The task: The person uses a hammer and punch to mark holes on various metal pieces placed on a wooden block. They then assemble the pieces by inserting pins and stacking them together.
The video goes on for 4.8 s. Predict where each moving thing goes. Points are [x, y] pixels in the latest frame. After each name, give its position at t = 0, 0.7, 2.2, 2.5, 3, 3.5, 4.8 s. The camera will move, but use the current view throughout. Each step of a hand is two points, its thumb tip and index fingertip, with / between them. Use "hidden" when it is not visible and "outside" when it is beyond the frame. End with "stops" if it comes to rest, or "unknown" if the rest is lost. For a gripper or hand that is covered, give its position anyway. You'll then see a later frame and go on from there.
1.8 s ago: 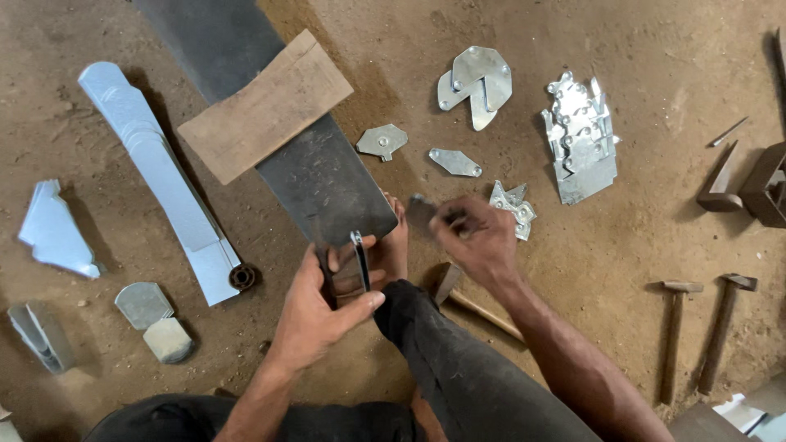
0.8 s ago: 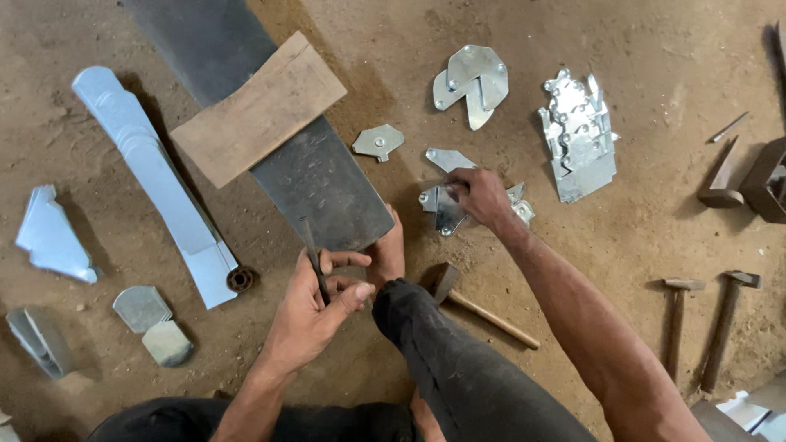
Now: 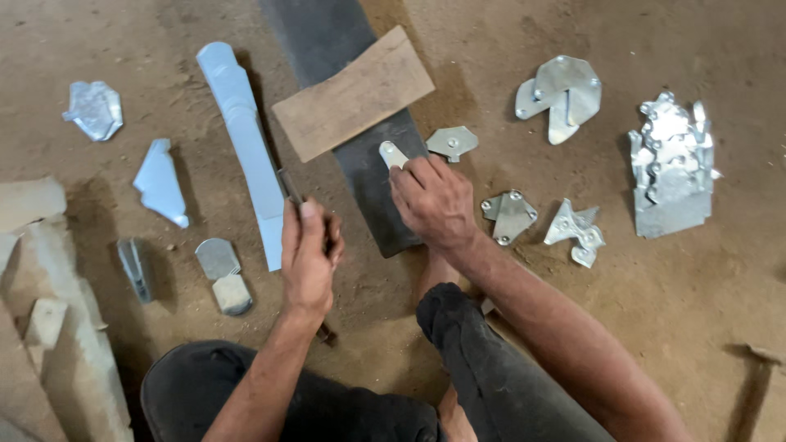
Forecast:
steel punch: [295, 200] [420, 178] [371, 113] [445, 187] [365, 155] [384, 157] [312, 196]
large wooden-handled hammer: [494, 313] [538, 322] [528, 318] [540, 329] [544, 320] [536, 315] [547, 317]
left hand: [313, 207]/[323, 210] [418, 192]/[427, 186] [395, 148]/[371, 139] [403, 204]/[426, 180] [394, 187]/[391, 168] [383, 188]/[391, 193] [352, 214]/[360, 203]
right hand: [393, 181]/[404, 175] [518, 318]/[531, 306] [467, 273]/[477, 251] [504, 292]/[518, 284] [535, 328]/[544, 337] [528, 323]/[544, 344] [404, 214]/[405, 195]

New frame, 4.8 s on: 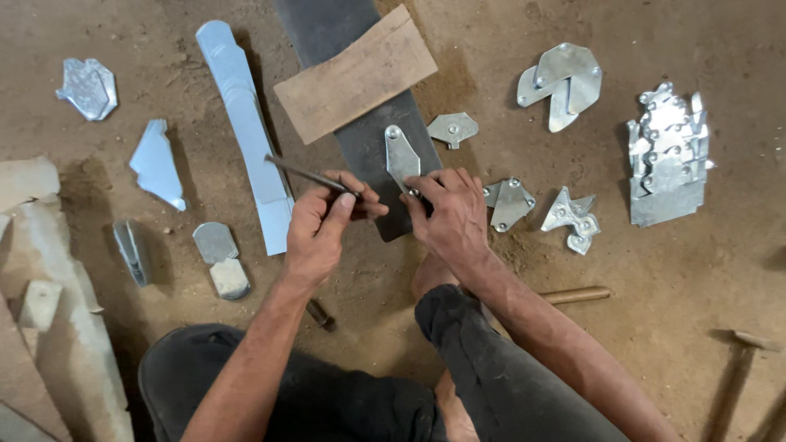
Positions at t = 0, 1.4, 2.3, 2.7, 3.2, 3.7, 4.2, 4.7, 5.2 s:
steel punch: [313, 177] hidden [357, 130] [374, 166] [397, 214] [390, 221] [379, 223] stops
large wooden-handled hammer: [547, 298] [486, 196] [533, 306] [529, 308] [516, 316] stops
diamond-shaped metal plate: [403, 161] [401, 160] [401, 160] [465, 152] [442, 214] [432, 223] [419, 221] stops
left hand: [353, 196]/[361, 184] [413, 188]/[435, 162] [391, 148]/[381, 129] [453, 188]/[446, 160] [448, 259]/[424, 211] [432, 264]/[416, 220] [422, 264]/[399, 228] [416, 265]/[395, 228] [416, 265]/[389, 230]
right hand: [404, 197]/[406, 178] [518, 237]/[527, 230] [537, 325]/[546, 313] [462, 175]/[472, 150] [436, 238]/[442, 176] [437, 247]/[436, 181] [432, 247]/[429, 184] stops

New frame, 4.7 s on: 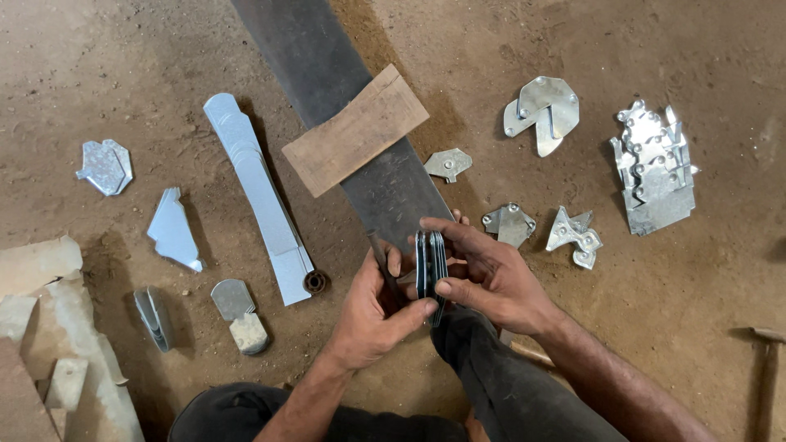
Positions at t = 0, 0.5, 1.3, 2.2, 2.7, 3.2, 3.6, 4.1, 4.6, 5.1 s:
steel punch: [384, 268] [383, 266] [380, 258] [390, 271] [355, 226] [359, 188] [346, 202] [334, 236] [416, 219] [428, 226]
large wooden-handled hammer: [521, 350] [521, 350] [521, 350] [521, 350] [521, 350] [521, 350] [521, 350] [521, 350] [520, 338] [532, 284]
flat wooden block: [355, 130] [355, 130] [355, 130] [355, 130] [406, 209] [407, 217] [397, 224] [390, 233] stops
diamond-shaped metal plate: [422, 268] [424, 264] [424, 254] [431, 278] [399, 215] [396, 226] [394, 233] [394, 239] [405, 245] [405, 245]
diamond-shaped metal plate: [438, 265] [437, 262] [510, 218] [511, 226] stops
left hand: [428, 304]/[403, 270] [428, 304]/[399, 273] [423, 290]/[402, 259] [427, 287]/[412, 247] [390, 262]/[358, 202] [403, 216]/[368, 200] [392, 223]/[359, 216] [371, 228]/[341, 234] [413, 231]/[426, 219] [407, 238]/[426, 218]
right hand: [441, 287]/[427, 225] [438, 286]/[427, 225] [515, 233]/[520, 228] [469, 278]/[462, 266] [426, 235]/[426, 232] [416, 247]/[420, 248] [419, 245]/[423, 244] [446, 227]/[451, 216] [451, 288]/[459, 263] [438, 275]/[441, 238]

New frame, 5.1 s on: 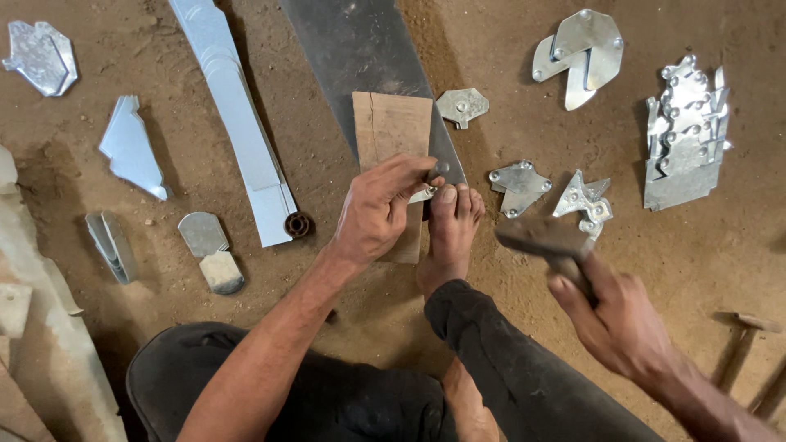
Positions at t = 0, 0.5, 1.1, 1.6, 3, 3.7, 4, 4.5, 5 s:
steel punch: [436, 174] [435, 168] [426, 169] [418, 171] [415, 188] [425, 172] [424, 178] [375, 98] [420, 86]
large wooden-handled hammer: [565, 260] [560, 199] [526, 200] [538, 208] [516, 222] [552, 222] [619, 246] [542, 289] [526, 312]
left hand: [409, 185]/[435, 164] [407, 181]/[435, 160] [407, 186]/[440, 171] [403, 176]/[423, 166] [388, 192]/[426, 172] [408, 181]/[424, 169] [403, 186]/[428, 172] [397, 124]/[399, 104] [423, 139]/[413, 98]
right hand: [435, 229]/[446, 190] [434, 225]/[443, 183] [455, 211]/[455, 167] [528, 234]/[534, 227] [513, 249]/[538, 253] [543, 248]/[558, 260] [580, 269]/[575, 273] [531, 295]/[536, 299] [445, 194]/[451, 173]

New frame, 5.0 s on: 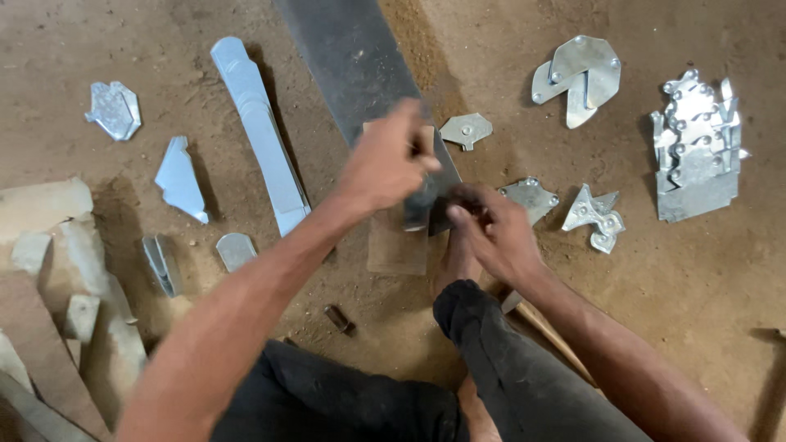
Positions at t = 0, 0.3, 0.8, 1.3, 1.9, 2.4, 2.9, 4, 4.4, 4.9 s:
steel punch: [425, 117] [341, 186] [326, 213] [385, 162] [434, 199] [433, 198] [430, 204] [429, 205] [429, 205] [418, 188]
large wooden-handled hammer: [536, 322] [536, 322] [536, 322] [530, 301] [545, 259] [562, 241] [512, 216] [494, 209] [542, 233] [523, 226]
diamond-shaped metal plate: [420, 209] [404, 207] [396, 213] [409, 217] stops
left hand: [429, 163]/[419, 127] [381, 193]/[352, 199] [365, 210]/[341, 223] [389, 189]/[402, 170] [420, 205]/[433, 194] [408, 212]/[433, 193] [410, 202]/[434, 196] [396, 204]/[423, 191] [403, 217]/[432, 201] [408, 200]/[424, 192]
right hand: [452, 211]/[457, 192] [433, 208]/[436, 195] [428, 203]/[433, 193] [529, 308]/[540, 294] [552, 284]/[561, 278] [576, 268]/[572, 277] [523, 251]/[544, 251] [516, 252]/[532, 258] [549, 269]/[547, 268] [531, 253]/[534, 238]

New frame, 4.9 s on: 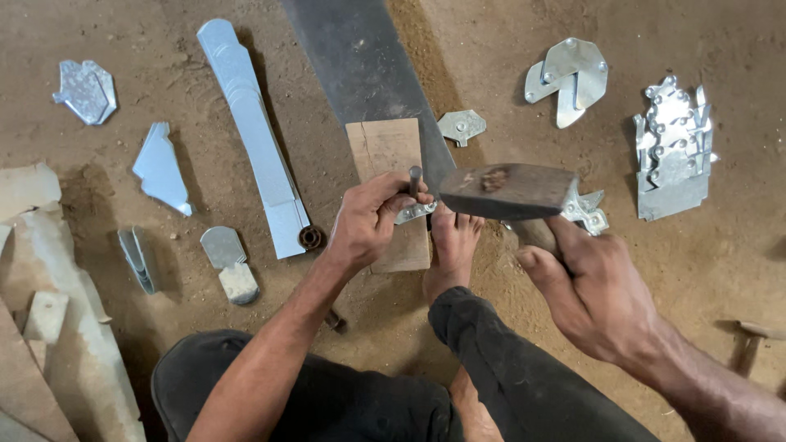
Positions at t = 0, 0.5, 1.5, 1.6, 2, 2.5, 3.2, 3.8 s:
steel punch: [415, 183] [427, 196] [369, 203] [381, 204] [398, 210] [366, 183] [357, 173] [421, 172]
large wooden-handled hammer: [528, 221] [518, 219] [575, 305] [575, 305] [575, 305] [575, 305] [575, 305] [526, 302]
flat wooden block: [391, 195] [391, 195] [391, 195] [391, 195] [390, 187] [407, 174] [403, 198] [403, 198]
diamond-shaped metal plate: [409, 212] [409, 212] [442, 223] [497, 197] [579, 168] stops
diamond-shaped metal plate: [518, 198] [518, 198] [518, 198] [518, 198] [518, 198] [526, 198] [405, 206] [420, 208]
left hand: [404, 195]/[421, 187] [395, 202]/[425, 195] [420, 231]/[387, 229] [424, 240]/[387, 227] [416, 257]/[384, 212] [404, 216]/[377, 171] [397, 201]/[361, 200] [423, 185]/[436, 176]
right hand: [531, 248]/[531, 234] [535, 270]/[520, 270] [475, 224]/[473, 215] [533, 201]/[528, 194] [611, 171]/[613, 163] [538, 205]/[546, 192] [424, 205]/[436, 193] [511, 313]/[521, 297]

